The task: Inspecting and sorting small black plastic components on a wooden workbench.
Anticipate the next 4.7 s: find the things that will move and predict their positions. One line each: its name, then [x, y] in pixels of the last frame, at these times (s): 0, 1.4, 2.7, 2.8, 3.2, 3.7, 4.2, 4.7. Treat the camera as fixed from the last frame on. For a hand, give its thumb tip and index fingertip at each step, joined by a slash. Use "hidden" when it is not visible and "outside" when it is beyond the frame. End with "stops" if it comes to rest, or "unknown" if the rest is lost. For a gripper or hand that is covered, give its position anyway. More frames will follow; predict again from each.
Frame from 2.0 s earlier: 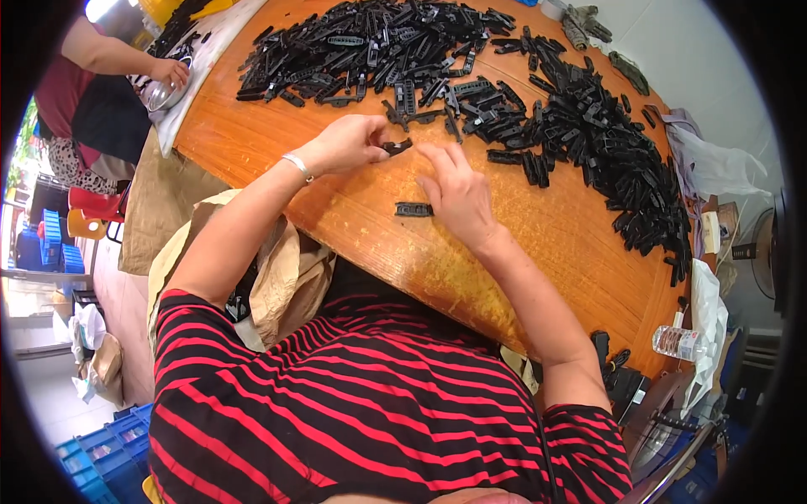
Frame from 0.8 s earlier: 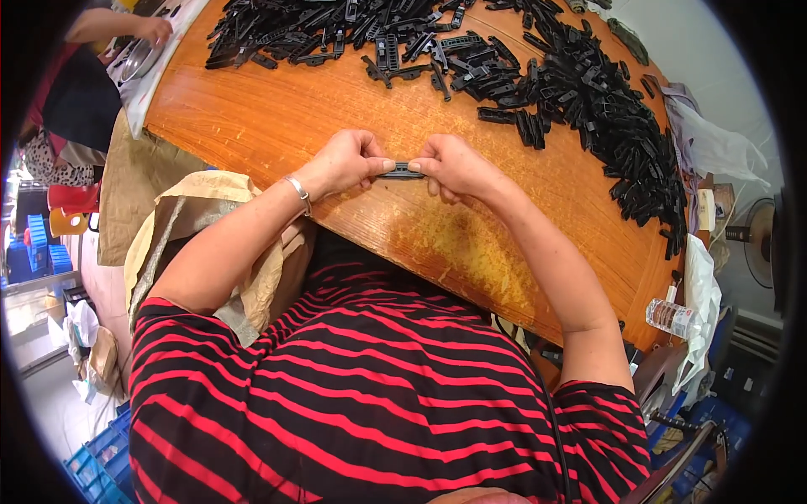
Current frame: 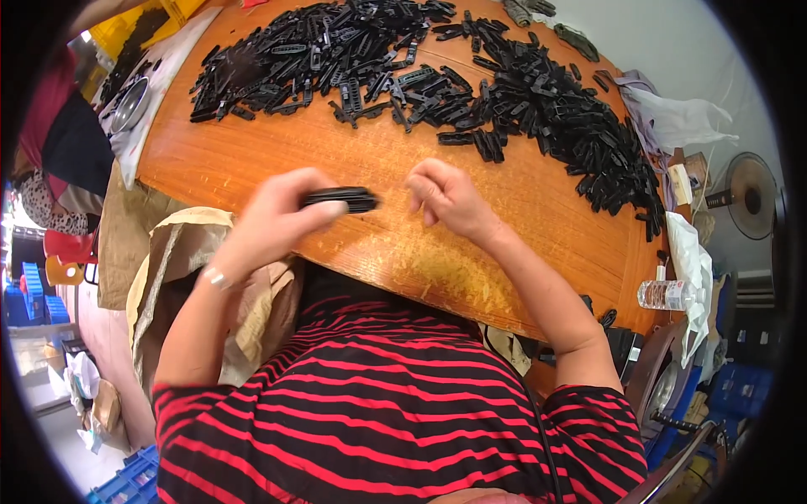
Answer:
black plastic clip base: [455, 139] [364, 196] [372, 202] [373, 200] [392, 223] hidden hidden hidden
black slotted plastic strip: [373, 111] [348, 148] [373, 196] [374, 194] [391, 213] hidden hidden hidden
left hand: [336, 210]/[329, 208] [337, 155]/[330, 141] [362, 197]/[347, 195] [363, 194]/[348, 192] [384, 217]/[374, 218] [191, 303]/[189, 288] [291, 137]/[288, 138] [411, 122]/[417, 108]
right hand: [411, 182]/[414, 186] [373, 198]/[375, 184] [386, 189]/[401, 186] [387, 188]/[404, 185] [401, 210]/[411, 210] [415, 229]/[408, 238] [442, 129]/[443, 121] [435, 147]/[446, 134]

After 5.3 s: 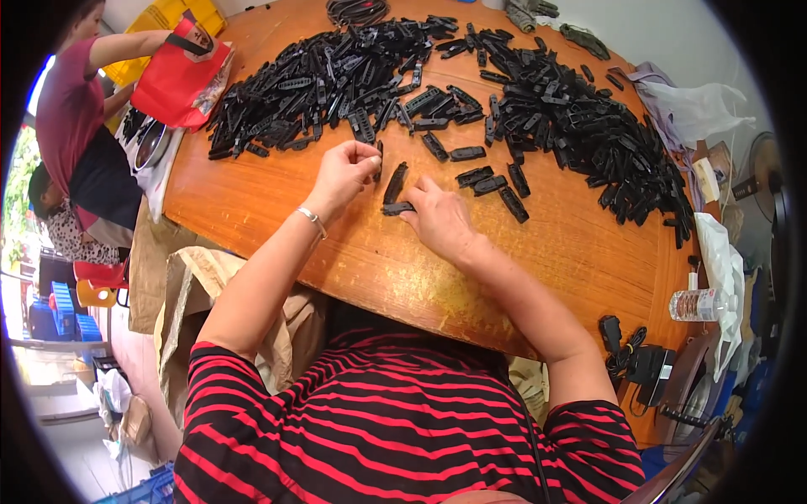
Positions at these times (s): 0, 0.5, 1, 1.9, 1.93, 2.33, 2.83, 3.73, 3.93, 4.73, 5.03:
black plastic clip base: [400, 208] [400, 226] [396, 224] [399, 227] [400, 226] [403, 220] [336, 243] hidden hidden hidden hidden
black slotted plastic strip: [396, 181] [395, 185] [389, 182] [403, 219] [403, 218] [403, 214] [328, 230] hidden hidden hidden hidden
black plastic clip base: [489, 185] [489, 185] [489, 185] [489, 185] [489, 185] [489, 185] [456, 205] [394, 242] [398, 243] [405, 241] [406, 241]
black slotted plastic strip: [378, 160] [376, 158] [376, 158] [376, 158] [376, 158] [376, 158] [376, 158] [377, 158] [385, 157] [403, 231] [405, 233]
left hand: [378, 157]/[376, 157] [393, 198]/[384, 184] [403, 168]/[389, 166] [396, 212]/[384, 213] [396, 212]/[384, 214] [395, 209]/[376, 200] [327, 243]/[326, 234] [382, 164]/[363, 166] [378, 165]/[362, 168] [392, 226]/[386, 226] [395, 228]/[385, 231]
right hand: [405, 214]/[411, 202] [406, 236]/[410, 218] [403, 197]/[405, 189] [414, 214]/[422, 218] [413, 214]/[421, 217] [411, 215]/[425, 214] [467, 201]/[474, 191] [397, 235]/[407, 233] [406, 223]/[410, 216] [419, 224]/[425, 229] [415, 229]/[424, 231]

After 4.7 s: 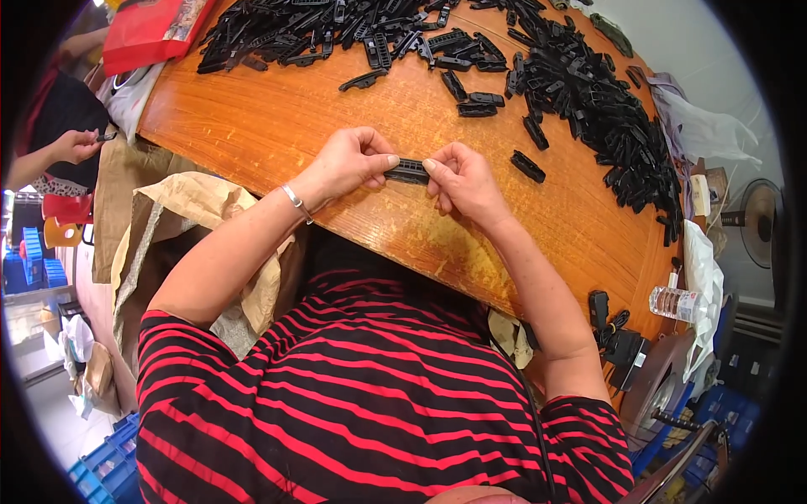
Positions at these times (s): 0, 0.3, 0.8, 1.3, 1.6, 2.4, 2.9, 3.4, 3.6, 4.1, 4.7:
black slotted plastic strip: [409, 165] [409, 168] [409, 169] [391, 167] hidden hidden hidden hidden hidden hidden hidden
black plastic clip base: [477, 110] [477, 110] [477, 110] [477, 110] [475, 110] [396, 145] [396, 145] [398, 149] [398, 149] [401, 151] [359, 166]
black slotted plastic strip: [362, 81] [362, 81] [362, 81] [362, 81] [362, 81] [367, 87] [399, 135] [401, 141] [401, 142] [402, 145] [351, 151]
left hand: [398, 157]/[390, 157] [399, 161]/[387, 163] [395, 166]/[380, 158] [380, 174]/[376, 176] [179, 258]/[180, 247] [358, 96]/[350, 84] [387, 139]/[379, 127] [390, 133]/[380, 134] [393, 136]/[379, 137] [386, 140]/[374, 135] [343, 160]/[337, 155]
right hand: [427, 160]/[432, 167] [421, 165]/[430, 169] [422, 171]/[436, 170] [438, 172]/[441, 176] [486, 117]/[488, 107] [411, 129]/[418, 123] [415, 130]/[418, 134] [414, 138]/[421, 142] [413, 137]/[424, 143] [412, 143]/[427, 145] [438, 142]/[438, 144]

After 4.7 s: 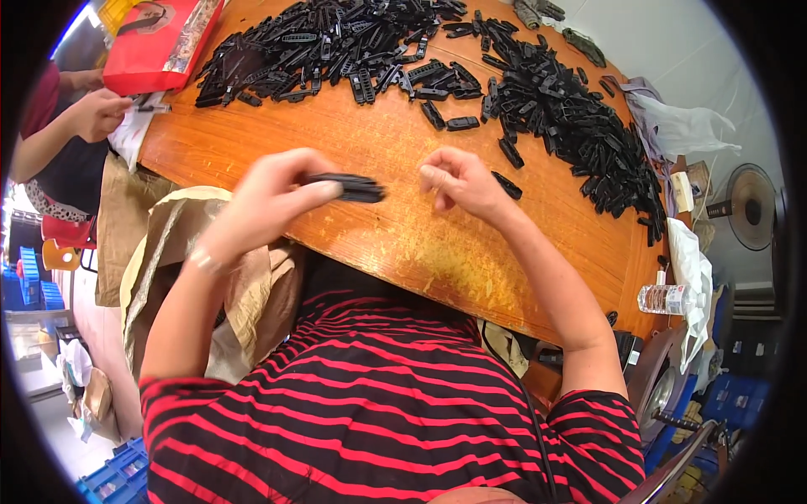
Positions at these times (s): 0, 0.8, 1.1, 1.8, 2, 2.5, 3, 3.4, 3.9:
black plastic clip base: [432, 115] [382, 157] [379, 168] [377, 173] [377, 173] [378, 176] [382, 178] [374, 192] hidden
black slotted plastic strip: [362, 84] [362, 84] [367, 97] [381, 132] [382, 157] [380, 169] [383, 171] [374, 185] hidden
left hand: [335, 190]/[330, 185] [334, 101]/[345, 88] [351, 101]/[357, 94] [375, 140]/[379, 128] [368, 147]/[367, 140] [373, 161]/[363, 162] [374, 166]/[359, 166] [362, 181]/[356, 191] [184, 279]/[181, 278]
right hand: [422, 169]/[421, 171] [393, 168]/[397, 160] [390, 182]/[394, 174] [402, 138]/[402, 147] [396, 154]/[402, 163] [391, 167]/[401, 170] [391, 169]/[408, 172] [396, 175]/[402, 183] [466, 132]/[469, 118]

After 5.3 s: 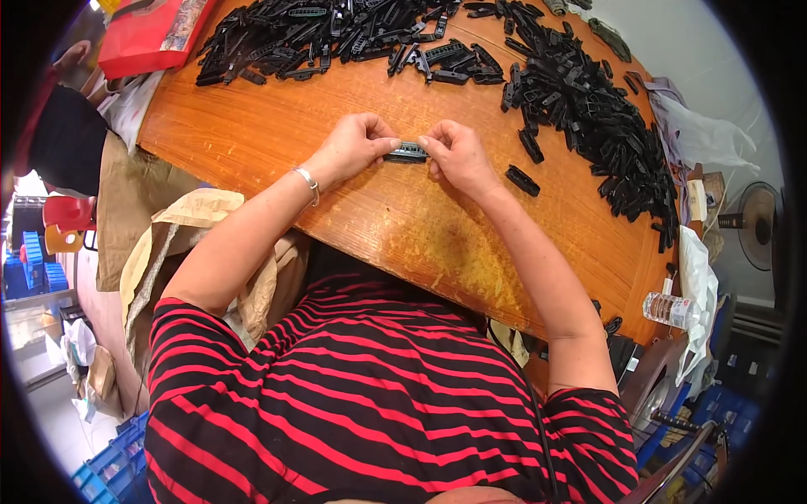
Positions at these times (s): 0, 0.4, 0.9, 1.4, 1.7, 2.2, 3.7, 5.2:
black plastic clip base: [405, 159] [404, 158] [404, 159] [318, 184] hidden hidden hidden hidden
black slotted plastic strip: [407, 149] [405, 150] [405, 152] [315, 172] hidden hidden hidden hidden
black plastic clip base: [522, 180] [522, 180] [522, 180] [522, 177] [496, 168] [431, 140] [409, 156] hidden
black plastic clip base: [531, 146] [531, 146] [531, 146] [531, 146] [531, 146] [531, 146] [531, 146] [464, 135]
left hand: [399, 141]/[390, 143] [398, 144]/[386, 147] [397, 151]/[377, 149] [284, 171]/[292, 175] [183, 276]/[182, 268] [383, 70]/[368, 67] [406, 140]/[389, 141] [340, 77]/[330, 73]
right hand: [421, 137]/[426, 145] [413, 144]/[428, 146] [413, 151]/[432, 150] [506, 176]/[516, 167] [496, 177]/[504, 165] [433, 155]/[440, 141] [422, 148]/[434, 155] [469, 148]/[477, 137]

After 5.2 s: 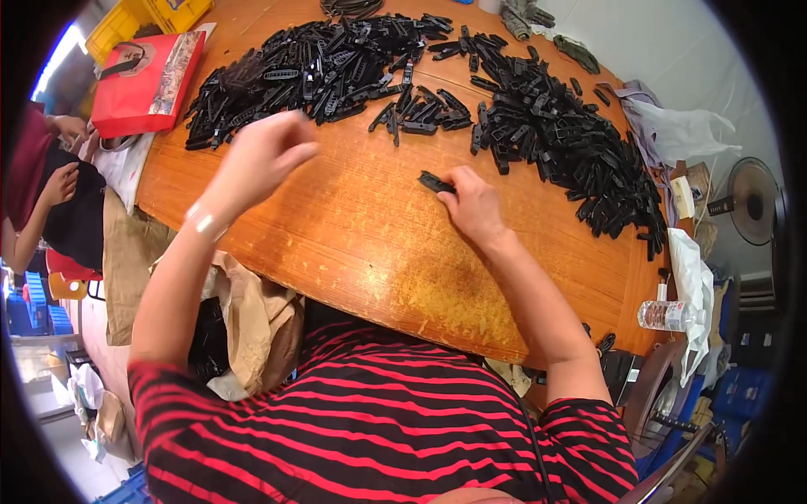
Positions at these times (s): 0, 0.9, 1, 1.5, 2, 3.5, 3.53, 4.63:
black plastic clip base: [438, 184] [398, 200] [398, 200] [401, 202] [400, 200] hidden hidden hidden
black slotted plastic strip: hidden [394, 173] [396, 185] [404, 194] [401, 192] hidden hidden hidden
black plastic clip base: hidden hidden hidden hidden hidden [426, 171] [424, 174] [394, 199]
black slotted plastic strip: [393, 127] [393, 127] [393, 127] [393, 127] [393, 127] [393, 134] [392, 135] [396, 191]
left hand: [313, 146]/[304, 142] [383, 175]/[377, 166] [387, 180]/[380, 175] [394, 184]/[385, 185] [390, 184]/[376, 180] [400, 139]/[383, 133] [399, 141]/[383, 135] [388, 187]/[379, 190]
right hand: [445, 194]/[451, 183] [415, 167]/[418, 176] [411, 181]/[416, 189] [413, 194]/[420, 199] [412, 195]/[423, 197] [428, 178]/[436, 167] [428, 183]/[435, 171] [405, 186]/[411, 190]

